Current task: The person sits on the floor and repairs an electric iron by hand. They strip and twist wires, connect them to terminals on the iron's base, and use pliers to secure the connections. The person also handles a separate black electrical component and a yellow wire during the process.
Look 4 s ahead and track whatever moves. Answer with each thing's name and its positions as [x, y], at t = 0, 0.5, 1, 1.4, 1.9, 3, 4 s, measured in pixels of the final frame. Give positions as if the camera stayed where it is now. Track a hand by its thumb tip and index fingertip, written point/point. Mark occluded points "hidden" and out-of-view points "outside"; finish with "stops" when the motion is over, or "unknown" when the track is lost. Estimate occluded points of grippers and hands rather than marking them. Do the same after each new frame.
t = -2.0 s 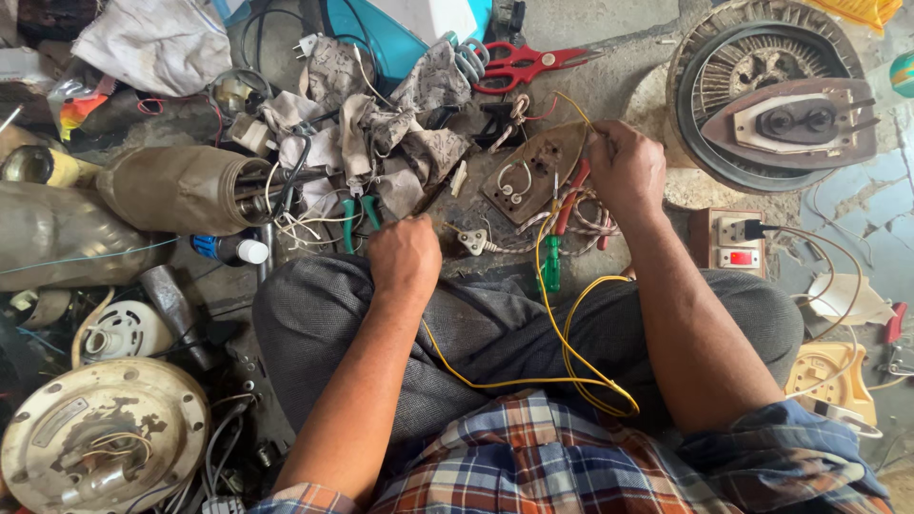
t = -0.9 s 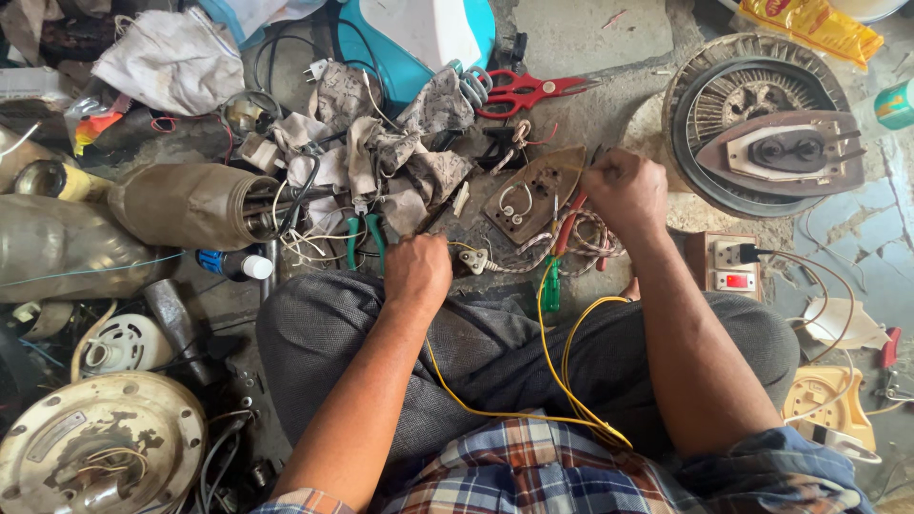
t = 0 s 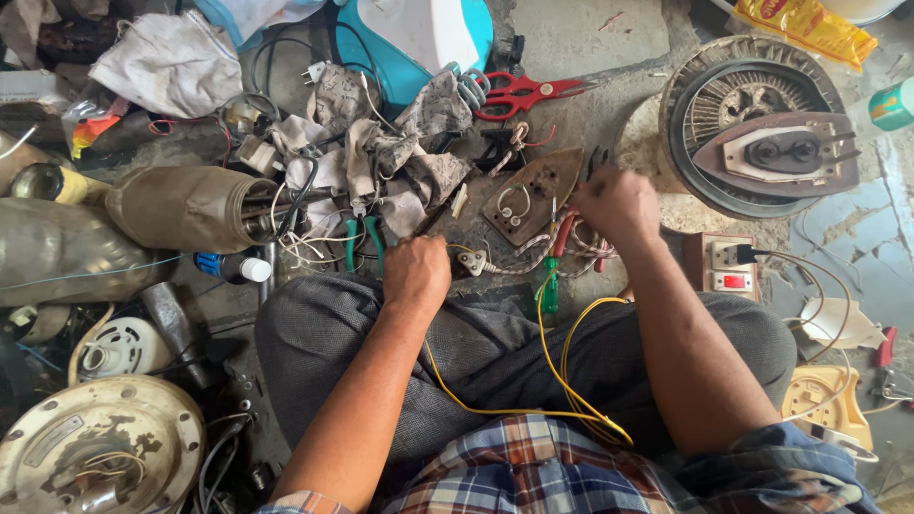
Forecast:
yellow test wire: [568, 413] [569, 419] [512, 447] [487, 453] [485, 469] [468, 463] [550, 314]
black plug with lead: [744, 254] [744, 254] [744, 254] [744, 254] [744, 254] [749, 247] [774, 354]
left hand: [433, 249]/[436, 254] [432, 247]/[435, 254] [472, 233]/[475, 227] [456, 237]/[451, 234] [376, 291]/[371, 284] [263, 285]/[256, 279] [142, 358]/[110, 359]
right hand: [577, 196]/[590, 193] [575, 207]/[582, 199] [510, 249]/[521, 240] [498, 295]/[502, 272] outside/[557, 485] [732, 256]/[756, 254] [756, 355]/[779, 342]

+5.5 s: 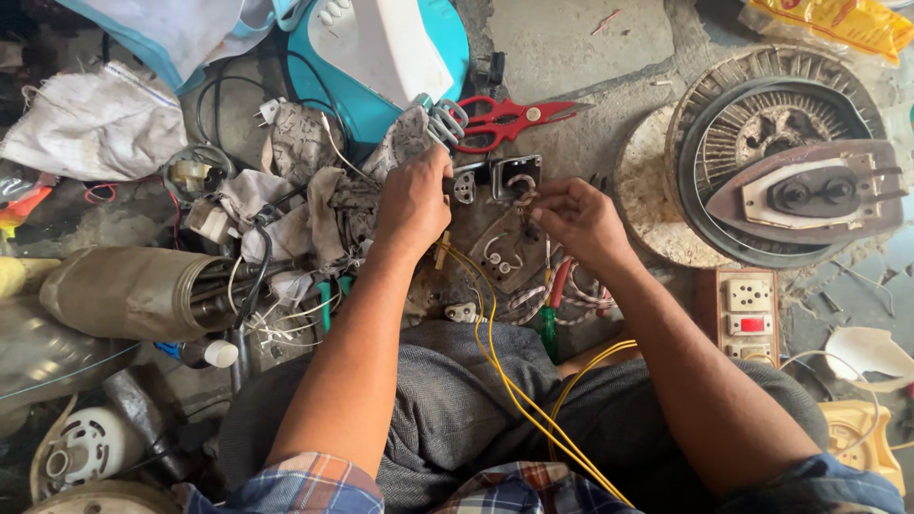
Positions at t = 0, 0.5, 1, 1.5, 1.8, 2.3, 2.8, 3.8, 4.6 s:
black iron handle: [486, 177] [499, 169] [498, 178] [508, 185] [516, 183] [507, 179] [500, 186] [497, 182] [489, 200]
left hand: [438, 191]/[442, 170] [441, 178]/[453, 172] [436, 187]/[446, 180] [454, 194]/[459, 184] [463, 195]/[470, 189] [450, 196]/[455, 184] [444, 198]/[452, 184] [464, 194]/[453, 174] [444, 215]/[450, 167]
right hand: [538, 215]/[542, 194] [539, 206]/[543, 204] [545, 204]/[547, 194] [528, 210]/[581, 166] [543, 202]/[553, 189] [547, 197]/[555, 175] [546, 198]/[549, 199] [536, 201]/[540, 201] [525, 217]/[527, 217]

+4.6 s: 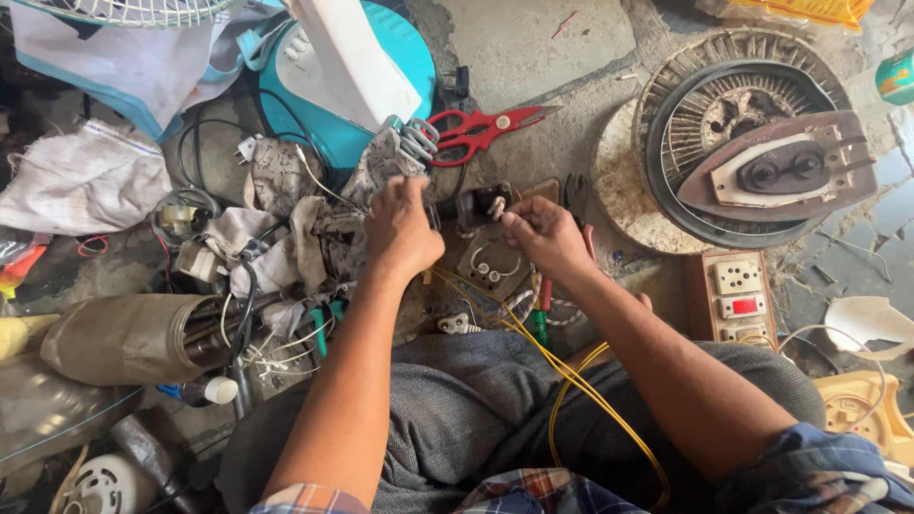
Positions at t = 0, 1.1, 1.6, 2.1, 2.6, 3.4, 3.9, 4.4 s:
braided power cord: [550, 301] [568, 309] [530, 301] [589, 279] [604, 284] [592, 282] stops
left hand: [427, 227]/[426, 180] [468, 226]/[482, 211] [463, 227]/[476, 221] [473, 231]/[479, 218] [461, 230]/[479, 221] [461, 227]/[476, 214] [464, 229]/[473, 216] [468, 231]/[474, 216]
right hand: [506, 219]/[509, 218] [491, 243]/[501, 239] [504, 251]/[509, 247] [484, 255]/[496, 249] [496, 252]/[506, 252] [493, 252]/[498, 214] [479, 247]/[499, 218] [481, 243]/[505, 241]

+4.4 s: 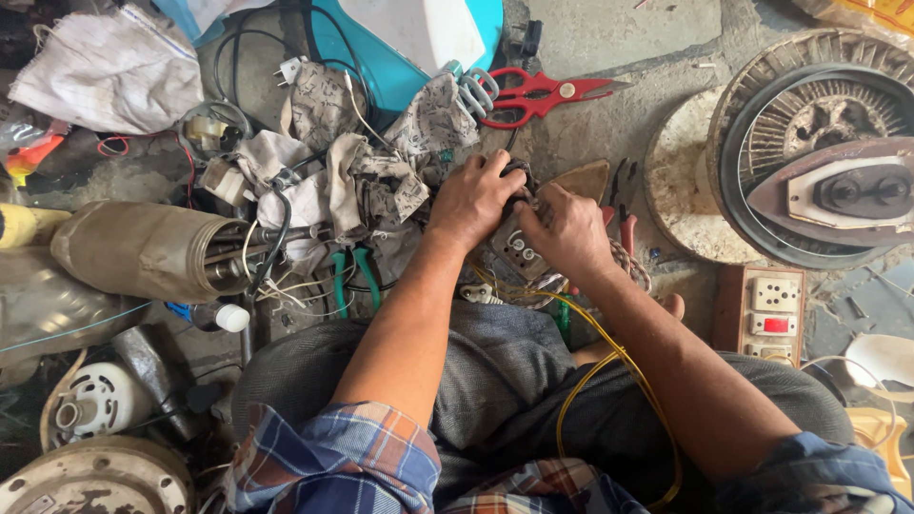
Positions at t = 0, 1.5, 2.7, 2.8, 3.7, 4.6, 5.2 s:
black iron handle: [517, 183] [507, 185] [511, 217] [504, 217] [495, 180] [531, 196] [527, 186]
braided power cord: [628, 267] [627, 284] [696, 273] [694, 265] [680, 257] [649, 267] [649, 267]
left hand: [508, 195]/[516, 181] [505, 195]/[510, 170] [496, 245]/[499, 179] [496, 249]/[489, 181] [498, 210]/[469, 155] [531, 228]/[515, 140] [522, 180]/[505, 157]
right hand: [522, 210]/[545, 213] [527, 218]/[542, 190] [544, 192]/[538, 175] [543, 191]/[536, 173] [534, 197]/[538, 200] [542, 204]/[539, 194] [545, 184]/[535, 176]

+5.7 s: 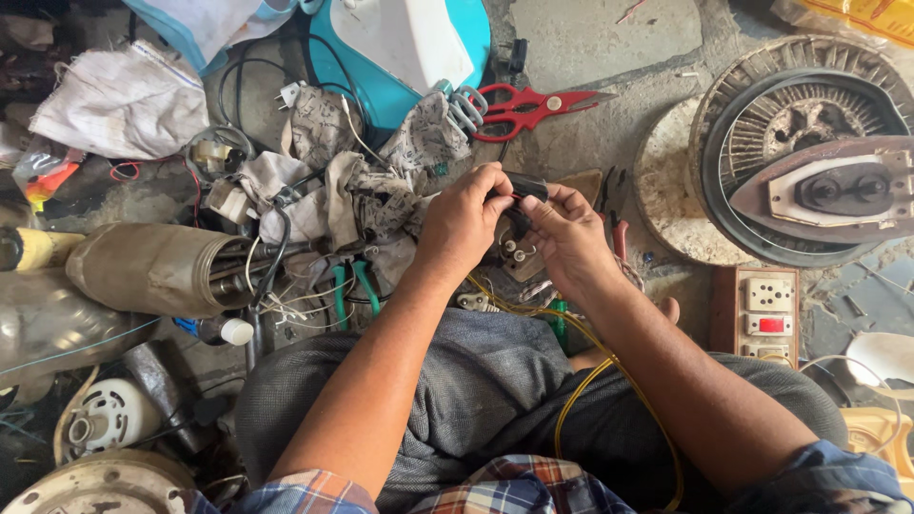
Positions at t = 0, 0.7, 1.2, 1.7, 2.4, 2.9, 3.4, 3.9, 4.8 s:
black iron handle: [523, 198] [505, 191] [494, 200] [487, 198] [491, 194] [501, 186] [493, 192] [502, 187] [491, 185]
left hand: [511, 196]/[501, 179] [472, 170]/[462, 168] [463, 167]/[450, 166] [459, 164]/[442, 161] [463, 159]/[447, 158] [474, 159]/[455, 153] [463, 156]/[449, 151] [477, 146]/[463, 144] [466, 148]/[451, 147]
right hand: [535, 198]/[537, 190] [557, 193]/[552, 186] [525, 247]/[523, 242] [510, 223]/[511, 225] [510, 241]/[517, 223] [511, 234]/[519, 219] [514, 229]/[518, 220] [518, 235]/[521, 225] [567, 203]/[569, 191]

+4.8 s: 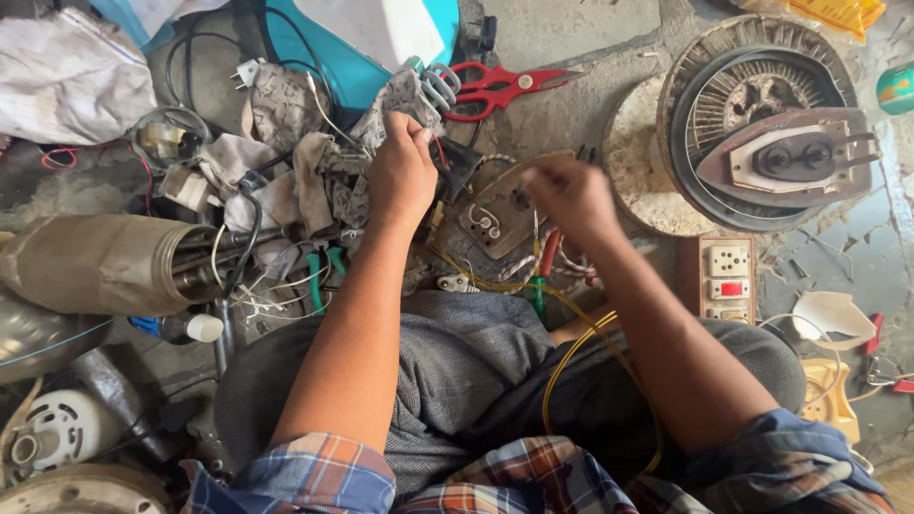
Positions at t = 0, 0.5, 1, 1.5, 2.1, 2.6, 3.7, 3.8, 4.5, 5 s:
black iron handle: [453, 168] [454, 169] [455, 171] [453, 167] [445, 166] [420, 184] [426, 169] stops
left hand: [426, 131]/[410, 131] [425, 130]/[409, 130] [426, 132]/[411, 132] [421, 129]/[404, 129] [414, 124]/[405, 127] [394, 131]/[386, 136] [456, 245]/[451, 241] [476, 266]/[461, 261] [516, 389]/[480, 373] [534, 323]/[524, 309]
right hand: [528, 183]/[529, 171] [580, 174]/[581, 162] [525, 250]/[519, 240] [536, 263]/[532, 258] [494, 232]/[492, 207] [490, 237]/[486, 207] [670, 171]/[669, 152] [682, 201]/[678, 185] [843, 390]/[855, 373] [714, 310]/[717, 295]

